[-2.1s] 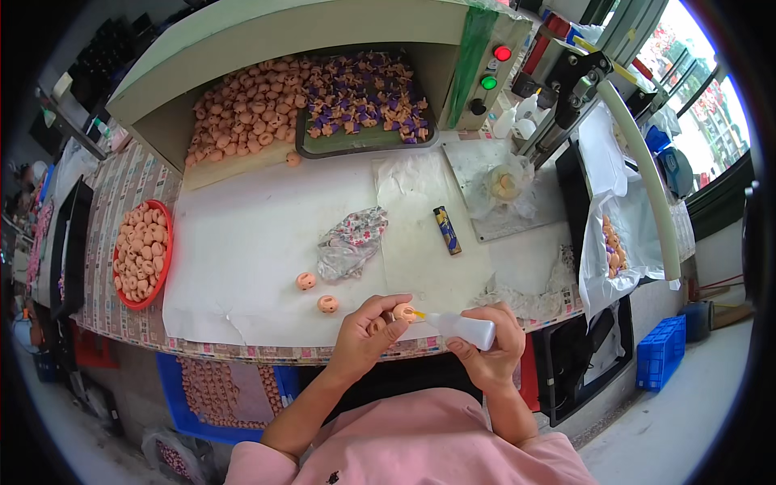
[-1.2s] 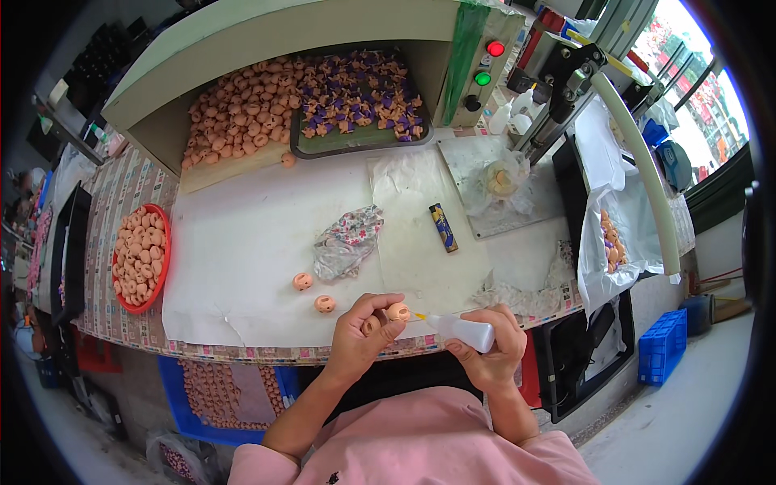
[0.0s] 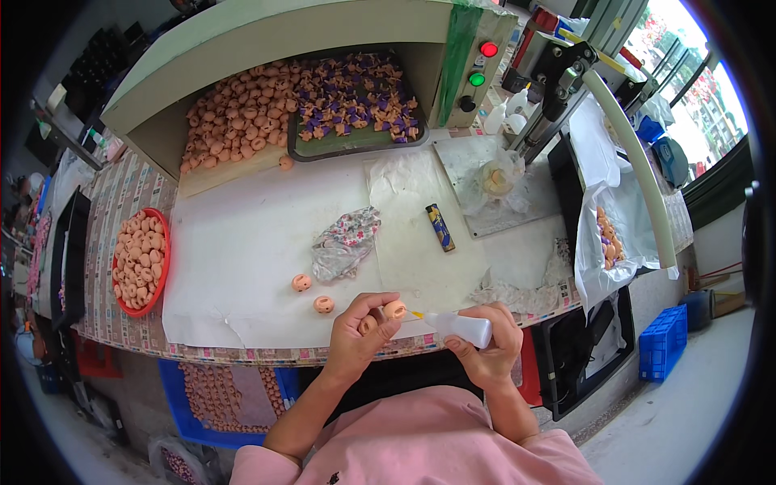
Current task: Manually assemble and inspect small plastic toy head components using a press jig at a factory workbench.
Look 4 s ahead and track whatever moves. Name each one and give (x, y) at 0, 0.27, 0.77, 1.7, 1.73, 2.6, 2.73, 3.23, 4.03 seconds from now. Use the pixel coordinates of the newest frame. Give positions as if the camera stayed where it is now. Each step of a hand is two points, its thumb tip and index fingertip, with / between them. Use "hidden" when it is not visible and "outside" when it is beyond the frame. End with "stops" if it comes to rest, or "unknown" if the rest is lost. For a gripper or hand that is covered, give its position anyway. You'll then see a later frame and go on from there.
white glue bottle with yellow nozzle: (463, 329) (470, 314) (396, 253) (392, 249) stops
peach toy head: (395, 310) (392, 303) (365, 315) (355, 327) (353, 323) (417, 327) (417, 333) (434, 327) (412, 346)
peach toy head: (367, 324) (365, 318) (357, 336) hidden hidden (388, 339) (389, 341) hidden hidden
purple and peach toy body: hidden hidden hidden (380, 190) (377, 216) (433, 329) (433, 333) (445, 317) (403, 330)
left hand: (401, 321)/(395, 297) (395, 314)/(393, 291) (349, 314)/(379, 301) (340, 334)/(358, 316) (341, 330)/(359, 311) (411, 335)/(419, 319) (414, 339)/(418, 326) (433, 329)/(431, 318) (407, 352)/(414, 331)
right hand: (443, 336)/(464, 316) (443, 324)/(467, 305) (389, 258)/(395, 238) (382, 191)/(383, 186) (384, 216)/(383, 206) (442, 335)/(438, 318) (442, 338)/(437, 322) (479, 292)/(475, 276) (549, 193)/(552, 182)

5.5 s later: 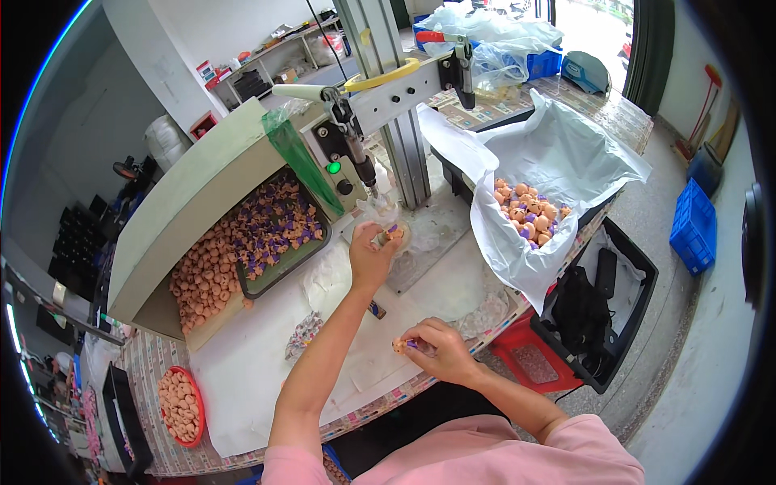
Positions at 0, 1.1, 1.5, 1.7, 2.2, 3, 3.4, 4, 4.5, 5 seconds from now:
cream press lever handle: (298, 91) (452, 143) (417, 158) stops
peach toy head: (399, 346) (409, 354) (402, 362) (372, 382) (325, 414) (318, 434) (315, 442) (243, 426) hidden hidden
purple and peach toy body: (412, 344) (425, 354) (420, 360) (390, 379) (338, 413) (330, 428) (326, 438) (292, 425) (310, 398) (298, 376)
left hand: (397, 240)/(382, 238) (473, 165)/(485, 121) (387, 333)/(371, 294) (378, 397)/(366, 364) (317, 418)/(335, 423) (305, 417)/(335, 443) (310, 422)/(330, 454) (231, 420)/(252, 425) (157, 317)/(153, 313) (155, 311)/(153, 306)
right hand: (408, 349)/(406, 339) (419, 358)/(418, 347) (413, 365)/(412, 352) (387, 385)/(385, 368) (332, 421)/(343, 409) (323, 428)/(339, 425) (323, 442)/(337, 435) (293, 445)/(304, 425) (320, 405)/(307, 387) (307, 386)/(293, 367)

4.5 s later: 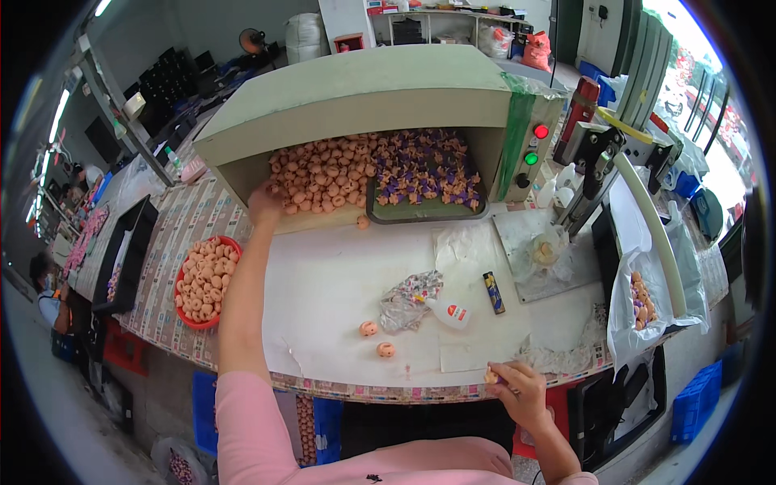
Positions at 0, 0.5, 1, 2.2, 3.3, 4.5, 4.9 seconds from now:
white glue bottle with yellow nozzle: (450, 314) (450, 314) (450, 314) (447, 319) (490, 390) (498, 395) (491, 399)
purple and peach toy body: (493, 377) (488, 357) (484, 351) hidden (476, 348) stops
left hand: (277, 189)/(273, 183) (278, 182)/(277, 175) (365, 246)/(367, 234) (419, 380)/(428, 366) (429, 376)/(438, 359) (435, 383)/(437, 367) (436, 386)/(434, 367)
right hand: (490, 387)/(495, 365) (482, 362)/(485, 339) (483, 355)/(488, 333) (454, 330)/(457, 311) (460, 398)/(483, 373) (472, 397)/(492, 378) (468, 400)/(485, 382)

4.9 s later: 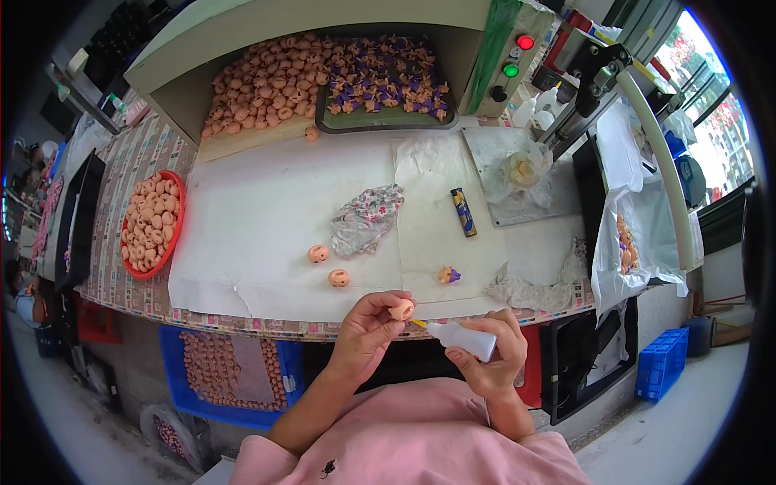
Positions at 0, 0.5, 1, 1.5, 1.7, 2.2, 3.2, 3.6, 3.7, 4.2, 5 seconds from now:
white glue bottle with yellow nozzle: (467, 339) (469, 336) (453, 274) (419, 224) stops
cream press lever handle: (666, 162) (666, 162) (666, 162) (666, 162) (666, 162) (666, 162) (666, 162) (666, 162) (666, 162) (632, 24) (668, 167)
peach toy head: hidden hidden hidden hidden hidden hidden hidden hidden hidden (608, 193) (671, 230)
peach toy head: (401, 309) (401, 310) (401, 318) (388, 317) (409, 316) (439, 327) (449, 348) (463, 336) (465, 339) (477, 350) (454, 293)
purple and peach toy body: hidden hidden hidden hidden hidden hidden hidden hidden hidden (618, 199) (677, 244)
purple and peach toy body: (450, 275) (450, 275) (450, 275) (450, 275) (457, 281) (453, 329) (460, 345) (466, 326) (461, 323) (463, 328) (418, 277)
left hand: (401, 326)/(398, 302) (402, 327)/(397, 304) (399, 333)/(395, 309) (384, 331)/(384, 304) (399, 326)/(404, 299) (429, 331)/(440, 310) (452, 355)/(454, 340) (461, 341)/(465, 326) (459, 339)/(464, 322) (470, 351)/(480, 333) (451, 299)/(455, 275)
right hand: (444, 348)/(467, 325) (447, 346)/(470, 323) (445, 285)/(466, 267) (468, 271)/(468, 254) (463, 291)/(465, 272) (460, 341)/(463, 320) (465, 353)/(466, 337) (482, 339)/(480, 319) (501, 327)/(497, 306) unknown

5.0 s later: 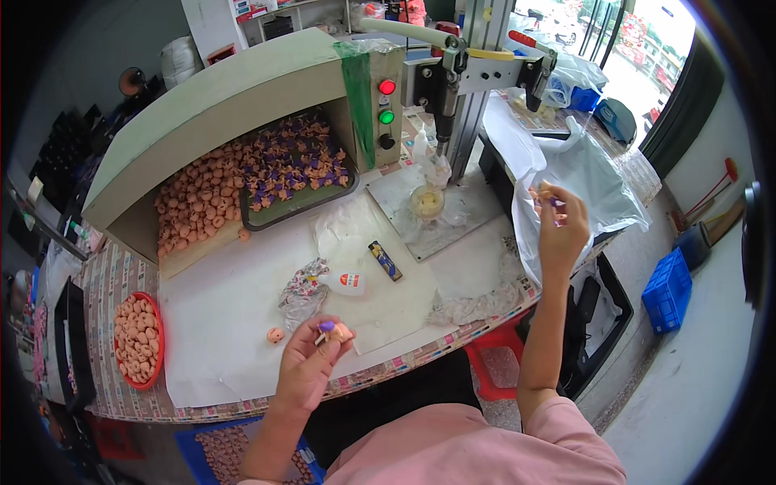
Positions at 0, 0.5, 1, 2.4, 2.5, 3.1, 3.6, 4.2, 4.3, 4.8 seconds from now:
white glue bottle with yellow nozzle: (344, 283) (344, 283) (344, 283) (341, 282) (339, 283) (418, 329) (411, 341) (406, 343) (407, 343) (415, 345)
peach toy head: (341, 332) (429, 199) (441, 198) hidden hidden hidden hidden hidden hidden hidden
purple and peach toy body: (326, 327) (422, 187) (436, 192) hidden hidden hidden hidden hidden hidden hidden
peach toy head: (275, 336) (275, 336) (275, 336) hidden hidden (346, 346) (356, 344) stops
left hand: (338, 337)/(339, 319) (434, 200)/(427, 196) (438, 203)/(431, 190) (293, 350)/(280, 332) (293, 350)/(281, 333) (323, 348)/(321, 335) (341, 353)/(336, 333) (339, 352)/(334, 332) (341, 353)/(337, 333) (347, 354)/(340, 334)
right hand: (542, 201)/(548, 190) (529, 227)/(530, 216) (497, 115)/(508, 90) (334, 290)/(330, 265) (332, 293)/(329, 268) (369, 344)/(379, 320) (366, 357)/(382, 331) (360, 356)/(374, 331) (363, 354)/(375, 330) (374, 354)/(389, 332)

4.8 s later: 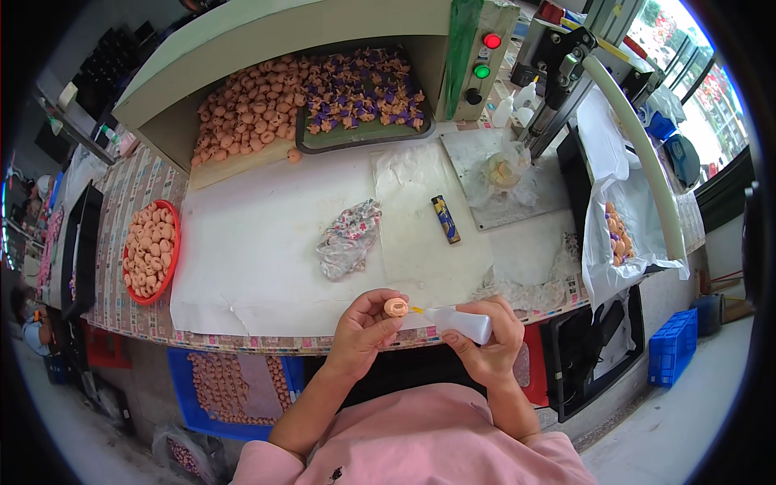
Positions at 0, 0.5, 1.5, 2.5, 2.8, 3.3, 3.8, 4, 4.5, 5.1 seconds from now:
white glue bottle with yellow nozzle: (461, 324) (460, 332) (464, 328) (401, 248) stops
peach toy head: (396, 308) (400, 310) (404, 310) (276, 285) (232, 285) (264, 291) (425, 319) (456, 313) (491, 300) (462, 302)
small grey wiping scrap: hidden hidden hidden hidden hidden hidden (492, 290) (491, 310) (499, 310) (500, 297)
left hand: (400, 322)/(396, 296) (401, 327)/(399, 298) (403, 327)/(401, 298) (308, 300)/(320, 270) (285, 303)/(288, 272) (297, 314)/(298, 283) (419, 332)/(427, 305) (443, 326)/(447, 301) (473, 318)/(475, 296) (449, 319)/(451, 292)
right hand: (440, 334)/(463, 311) (442, 343)/(463, 321) (448, 340)/(471, 317) (367, 178)/(363, 167) (318, 164)/(311, 156) (444, 259)/(443, 239) (488, 299)/(490, 286) (481, 314)/(488, 307) (484, 312)/(495, 306) (486, 294)/(495, 288)

